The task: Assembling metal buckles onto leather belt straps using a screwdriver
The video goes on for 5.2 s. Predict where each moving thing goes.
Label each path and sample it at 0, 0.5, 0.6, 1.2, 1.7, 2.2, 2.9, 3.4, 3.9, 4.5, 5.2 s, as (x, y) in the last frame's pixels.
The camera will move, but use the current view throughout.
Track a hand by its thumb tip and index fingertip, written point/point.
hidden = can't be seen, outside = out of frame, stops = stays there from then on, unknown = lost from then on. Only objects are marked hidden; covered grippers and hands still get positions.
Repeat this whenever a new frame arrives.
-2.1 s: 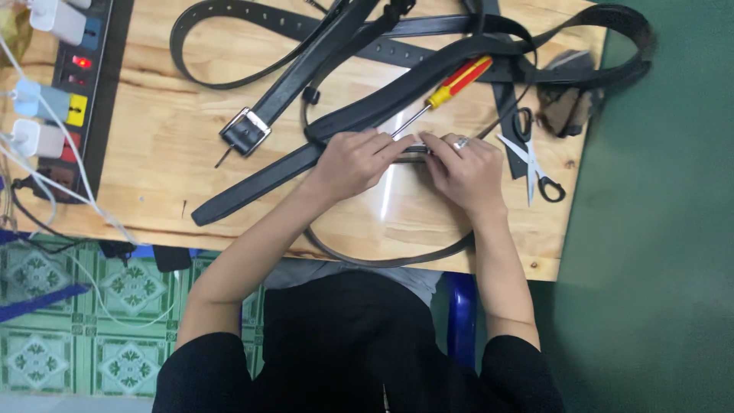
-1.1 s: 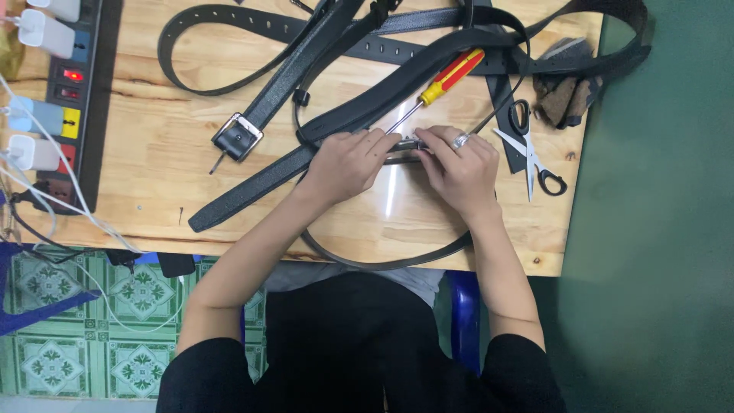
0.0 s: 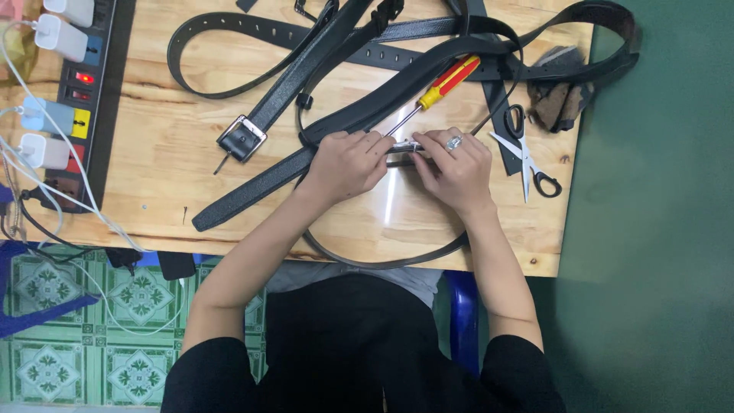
black leather belt with silver buckle: (388, 264) (386, 267) (386, 267) (392, 245) (372, 217) (398, 179) (90, 44) (159, 26) (179, 24) (174, 40) (182, 61)
black leather belt with square silver buckle: (312, 62) (312, 62) (312, 62) (312, 62) (312, 62) (312, 62) (312, 62) (319, 35) (320, 46) (327, 45) (334, 56)
left hand: (388, 155)/(390, 143) (392, 155)/(392, 139) (392, 156)/(393, 139) (331, 92)/(342, 81) (324, 88)/(350, 85) (411, 196)/(417, 148) (95, 21)/outside (166, 14)/outside (187, 14)/(175, 12) (213, 25)/outside (296, 54)/(293, 48)
right hand: (412, 148)/(413, 137) (413, 146)/(412, 134) (414, 144)/(411, 139) (464, 148)/(431, 134) (447, 190)/(411, 180) (420, 185)/(422, 161) (224, 105)/(194, 6) (268, 101)/(253, 92) (293, 126)/(283, 116) (281, 124)/(238, 77) (408, 151)/(401, 142)

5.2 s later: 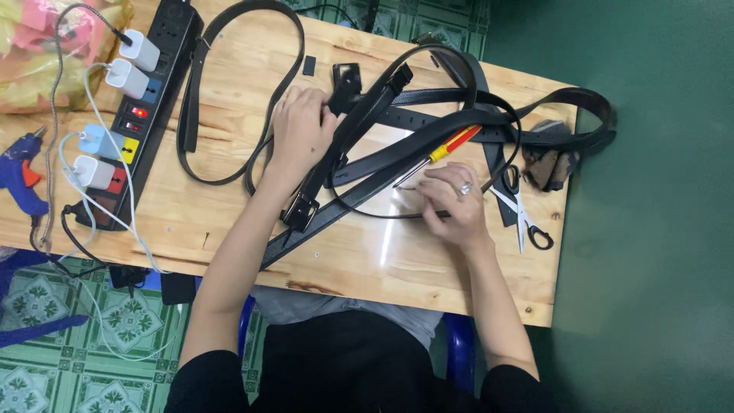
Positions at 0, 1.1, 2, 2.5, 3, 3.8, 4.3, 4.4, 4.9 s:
left hand: (329, 110)/(327, 105) (377, 170)/(395, 150) (411, 191)/(417, 161) (416, 200)/(424, 165) (226, 372)/(231, 373) (338, 267)/(347, 265) (413, 191)/(417, 160) (418, 191)/(417, 162) (419, 186)/(420, 156)
right hand: (421, 198)/(416, 190) (439, 171)/(444, 167) (449, 173)/(440, 169) (443, 175)/(437, 171) stops

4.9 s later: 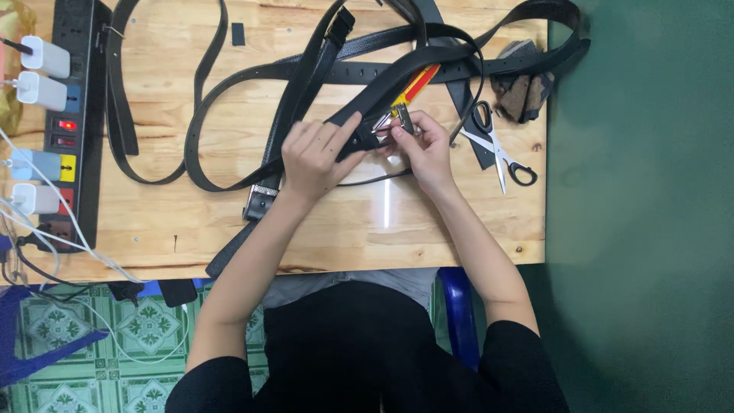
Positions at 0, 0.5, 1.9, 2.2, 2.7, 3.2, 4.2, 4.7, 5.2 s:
left hand: (369, 147)/(363, 115) (368, 142)/(358, 113) (364, 143)/(371, 136) (362, 140)/(364, 137) (358, 141)/(362, 142) (357, 141)/(360, 142) (367, 147)/(362, 137) (368, 156)/(361, 128) (368, 160)/(362, 134)
right hand: (393, 128)/(390, 122) (392, 129)/(389, 123) (398, 131)/(391, 119) (394, 140)/(381, 125) (392, 142)/(380, 129) (382, 142)/(383, 128) (396, 134)/(385, 124) (417, 123)/(405, 114) (381, 154)/(395, 116)

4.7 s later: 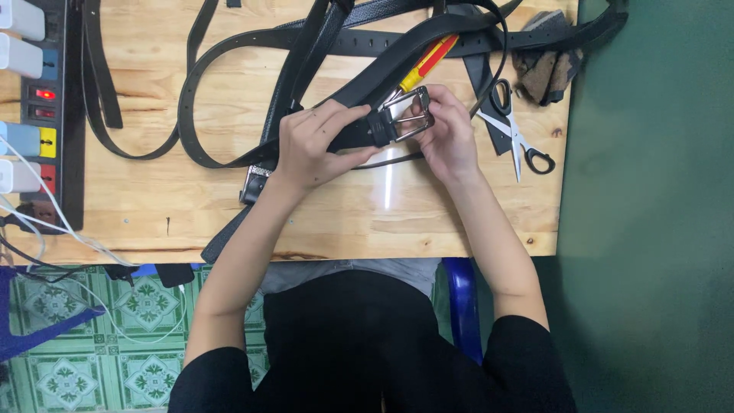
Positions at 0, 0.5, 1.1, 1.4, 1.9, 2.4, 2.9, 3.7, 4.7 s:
black leather belt with square silver buckle: (295, 67) (295, 67) (295, 67) (295, 67) (295, 67) (295, 67) (293, 71) (329, 63) (324, 62)
left hand: (379, 139)/(372, 107) (378, 143)/(373, 114) (381, 143)/(380, 114) (356, 140)/(340, 91) (255, 72)/(211, 38) (237, 100)/(225, 94) (244, 193)/(249, 177) (350, 108)/(362, 102) (354, 129)/(380, 107)
right hand: (432, 103)/(419, 92) (392, 136)/(409, 94) (390, 132)/(394, 98) (391, 132)/(397, 91) (373, 128)/(375, 125) (351, 158)/(351, 160) (357, 159)/(359, 160) (400, 136)/(422, 135) (543, 71)/(530, 68)

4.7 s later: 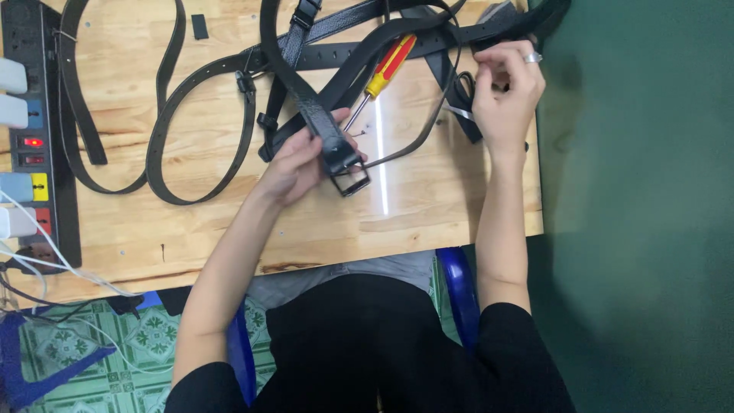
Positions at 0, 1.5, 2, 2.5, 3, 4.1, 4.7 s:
black leather belt with square silver buckle: (292, 80) (309, 82) (313, 87) (302, 96) (300, 97) (291, 93) (244, 87)
left hand: (322, 139)/(346, 115) (351, 156)/(338, 165) (327, 145)/(339, 138) (331, 145)/(320, 124) (320, 139)/(322, 133) (323, 165)/(288, 100) (295, 166)/(239, 88)
right hand: (490, 62)/(477, 61) (384, 96)/(369, 77) (385, 90)/(376, 87) (332, 189)/(340, 133) (349, 162)/(354, 134) (342, 181)/(327, 181) (368, 162)/(356, 171)

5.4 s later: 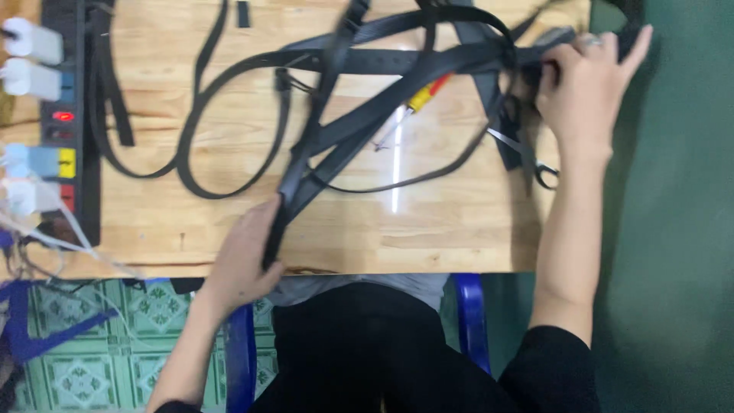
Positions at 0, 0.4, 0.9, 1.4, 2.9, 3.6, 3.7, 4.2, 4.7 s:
black leather belt with square silver buckle: (315, 115) (338, 108) (334, 133) (326, 127) (326, 127) (348, 114) (350, 112) (346, 117) (348, 92)
black padded shoulder strap: (401, 94) (394, 98) (392, 98) (390, 97) (446, 72) (389, 106) stops
left hand: (282, 261)/(279, 198) (269, 245)/(269, 200) (257, 279)/(213, 247) (226, 290)/(208, 287) (388, 132)/(403, 94) (347, 189)/(355, 192) (278, 188)/(291, 199) (278, 265)/(256, 242) (256, 266)/(231, 235)
right hand: (550, 65)/(543, 58) (430, 61)/(420, 3) (411, 64)/(402, 58) (413, 66)/(404, 64) (517, 76)/(512, 50) (334, 33)/(323, 40) (340, 27)/(329, 34) (382, 6)/(375, 9) (414, 28)/outside

